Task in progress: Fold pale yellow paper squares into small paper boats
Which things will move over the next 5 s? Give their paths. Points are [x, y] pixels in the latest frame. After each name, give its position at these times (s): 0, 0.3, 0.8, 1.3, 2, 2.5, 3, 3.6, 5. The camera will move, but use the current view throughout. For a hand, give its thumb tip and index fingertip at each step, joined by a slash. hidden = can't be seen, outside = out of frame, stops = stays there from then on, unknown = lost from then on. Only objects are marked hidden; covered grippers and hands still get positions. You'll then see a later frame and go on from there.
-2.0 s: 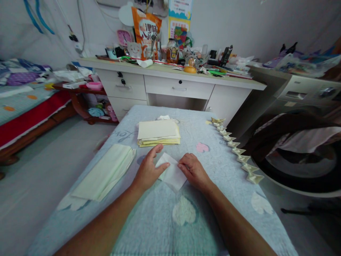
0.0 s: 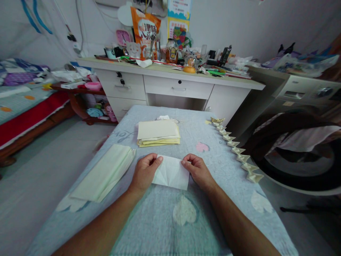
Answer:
left hand: [163, 158]/[160, 165] [162, 159]/[160, 164] [161, 161]/[160, 167] [160, 163]/[159, 155] [168, 176]/[168, 166] [162, 183]/[168, 167] [157, 182]/[168, 166] [155, 182]/[169, 166] [171, 182]/[177, 168]
right hand: [182, 161]/[184, 166] [181, 161]/[183, 165] [179, 162]/[180, 160] [181, 162]/[182, 157] [172, 173]/[177, 164] [163, 179]/[176, 167] [175, 181]/[177, 164] [192, 182]/[191, 157] [180, 175]/[184, 155]

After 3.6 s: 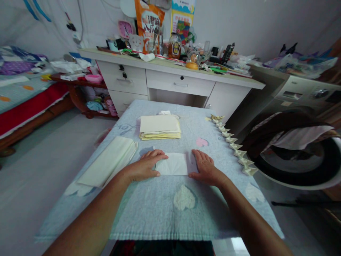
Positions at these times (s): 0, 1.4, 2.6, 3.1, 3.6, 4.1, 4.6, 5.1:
left hand: [156, 173]/[169, 159] [171, 174]/[178, 161] [171, 173]/[177, 161] [171, 173]/[177, 161] [172, 174]/[177, 160] [169, 172]/[175, 159] [158, 172]/[165, 156] [155, 173]/[164, 155]
right hand: [191, 174]/[191, 151] [180, 167]/[184, 149] [184, 170]/[178, 165] [184, 170]/[179, 164] [181, 167]/[176, 164] [175, 169]/[175, 162] [167, 170]/[174, 160] [170, 173]/[176, 149]

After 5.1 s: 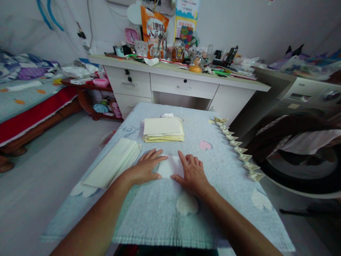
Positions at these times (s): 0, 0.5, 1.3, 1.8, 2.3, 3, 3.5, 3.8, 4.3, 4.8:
creased whitish folded paper sheet: [172, 166] [174, 167] [175, 166] [177, 154] [177, 155] [176, 153] [176, 155] [174, 158] stops
left hand: [158, 176]/[167, 158] [157, 176]/[167, 158] [168, 165]/[165, 144] [171, 158]/[170, 155] [168, 155]/[168, 153] [168, 155]/[168, 152] [169, 156]/[169, 152] [165, 159]/[167, 151] [163, 168]/[168, 166] [167, 164]/[167, 165]
right hand: [173, 176]/[179, 152] [194, 178]/[198, 152] [182, 161]/[184, 161] [184, 153]/[186, 154] [186, 155]/[188, 147] [179, 172]/[170, 162] [177, 175]/[169, 164] [176, 176]/[170, 170] [177, 175]/[174, 174] [178, 165]/[178, 169]

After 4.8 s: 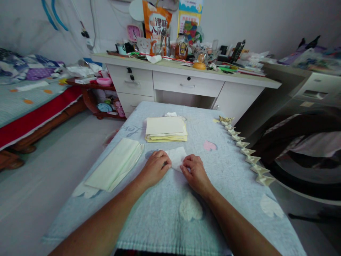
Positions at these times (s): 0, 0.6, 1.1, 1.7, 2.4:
left hand: [170, 165]/[170, 167] [170, 164]/[170, 165] [169, 164]/[170, 165] [168, 163]/[170, 164] [168, 164]/[167, 160]
right hand: [181, 167]/[181, 170] [182, 166]/[185, 169] [183, 166]/[185, 164] [178, 171]/[172, 169] [172, 179]/[169, 166]

